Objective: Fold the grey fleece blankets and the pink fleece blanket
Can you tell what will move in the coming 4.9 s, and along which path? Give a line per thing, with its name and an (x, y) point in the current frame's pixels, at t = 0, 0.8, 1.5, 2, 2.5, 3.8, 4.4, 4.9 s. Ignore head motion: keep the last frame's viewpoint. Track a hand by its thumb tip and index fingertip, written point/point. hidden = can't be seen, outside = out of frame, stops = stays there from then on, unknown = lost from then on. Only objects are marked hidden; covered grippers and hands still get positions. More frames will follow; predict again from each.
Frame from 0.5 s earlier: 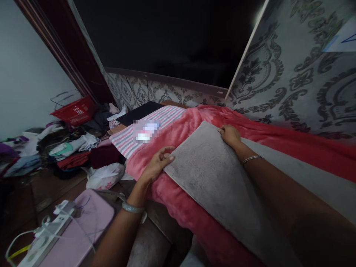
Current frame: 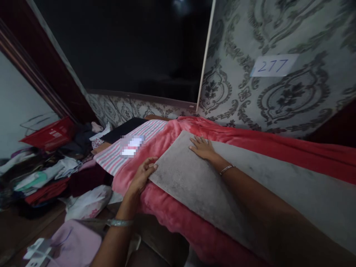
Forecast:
grey fleece blanket: (245, 189) (305, 212) (305, 212) (305, 212) hidden (265, 195) (282, 198) (278, 197)
left hand: (160, 166)/(157, 160) (193, 147)/(191, 138) (213, 143)/(205, 136) (211, 143)/(204, 137) (208, 144)/(201, 137) (212, 146)/(203, 137) unknown
right hand: (189, 147)/(190, 140) (333, 220)/(326, 201) outside outside unknown

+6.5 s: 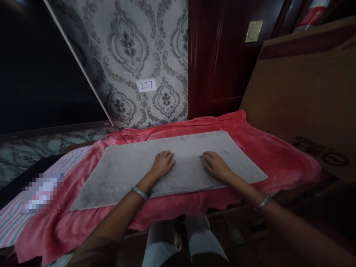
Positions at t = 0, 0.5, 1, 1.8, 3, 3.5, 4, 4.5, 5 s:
grey fleece blanket: (172, 165) (172, 165) (172, 165) (172, 165) (180, 165) (180, 165) (175, 161) (169, 164) (169, 164)
left hand: (174, 161)/(174, 155) (168, 147)/(167, 142) (166, 144)/(168, 141) (157, 150)/(156, 143) (95, 177)/(92, 181) (90, 183)/(87, 189) (88, 185)/(85, 189) (166, 201)/(167, 184) (177, 204)/(180, 186)
right hand: (205, 163)/(200, 157) (184, 143)/(183, 139) (179, 144)/(178, 139) (182, 147)/(182, 141) unknown

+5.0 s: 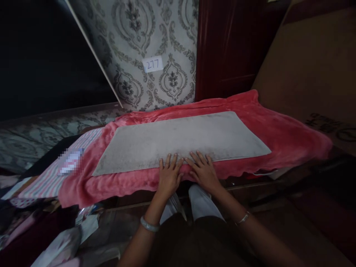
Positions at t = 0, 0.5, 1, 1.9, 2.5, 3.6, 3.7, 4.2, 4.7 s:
grey fleece blanket: (179, 141) (179, 141) (179, 141) (179, 141) (179, 141) (179, 141) (179, 141) (175, 134) (175, 140)
left hand: (181, 172)/(183, 159) (179, 171)/(184, 159) (175, 172)/(182, 160) (164, 146)/(161, 139) (195, 139)/(195, 134) (216, 136)/(216, 126) stops
right hand: (190, 170)/(183, 159) (212, 166)/(208, 154) (215, 146)/(216, 138) (216, 142)/(216, 136) (217, 139)/(217, 131) (228, 105)/(228, 107) (227, 107)/(227, 108) (228, 112)/(225, 111) (214, 117)/(214, 113)

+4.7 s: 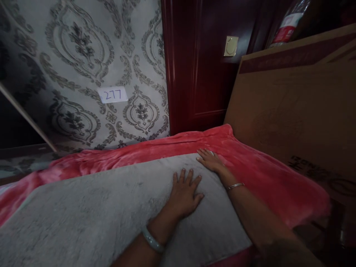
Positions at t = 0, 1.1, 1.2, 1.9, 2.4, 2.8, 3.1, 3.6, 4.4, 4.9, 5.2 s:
left hand: (204, 196)/(201, 177) (156, 188)/(157, 178) (126, 191)/(125, 178) (101, 199)/(98, 187) (101, 198)/(98, 186) (100, 197)/(98, 185) (100, 195)/(99, 184) (127, 249)/(131, 219) (129, 253)/(133, 221) (130, 257)/(132, 222) (76, 247)/(81, 220)
right hand: (197, 159)/(196, 151) (186, 171)/(185, 163) (181, 178)/(180, 168) (210, 163)/(210, 157) (197, 194)/(194, 179) (223, 188)/(222, 175) (224, 192)/(223, 179) (198, 215)/(198, 194) (169, 224)/(170, 197) (161, 232)/(164, 204) (159, 229)/(162, 203)

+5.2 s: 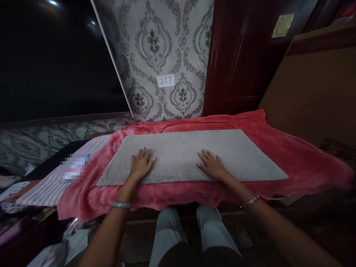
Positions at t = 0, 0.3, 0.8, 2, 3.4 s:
right hand: (196, 163)/(197, 154) (167, 166)/(167, 154) (203, 152)/(203, 144) (195, 141)/(194, 136) (203, 164)/(201, 155)

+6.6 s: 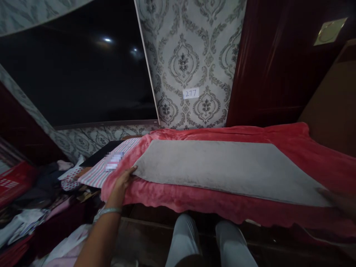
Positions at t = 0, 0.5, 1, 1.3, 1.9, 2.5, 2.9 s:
grey fleece blanket: (211, 165) (217, 165) (231, 164) (232, 164) (232, 165) (234, 166) (235, 166)
left hand: (138, 166)/(139, 167) (154, 147)/(155, 145) (219, 180)/(224, 175) (215, 177)/(223, 172) (217, 184)/(222, 176) (224, 184)/(225, 178) (202, 183)/(205, 176)

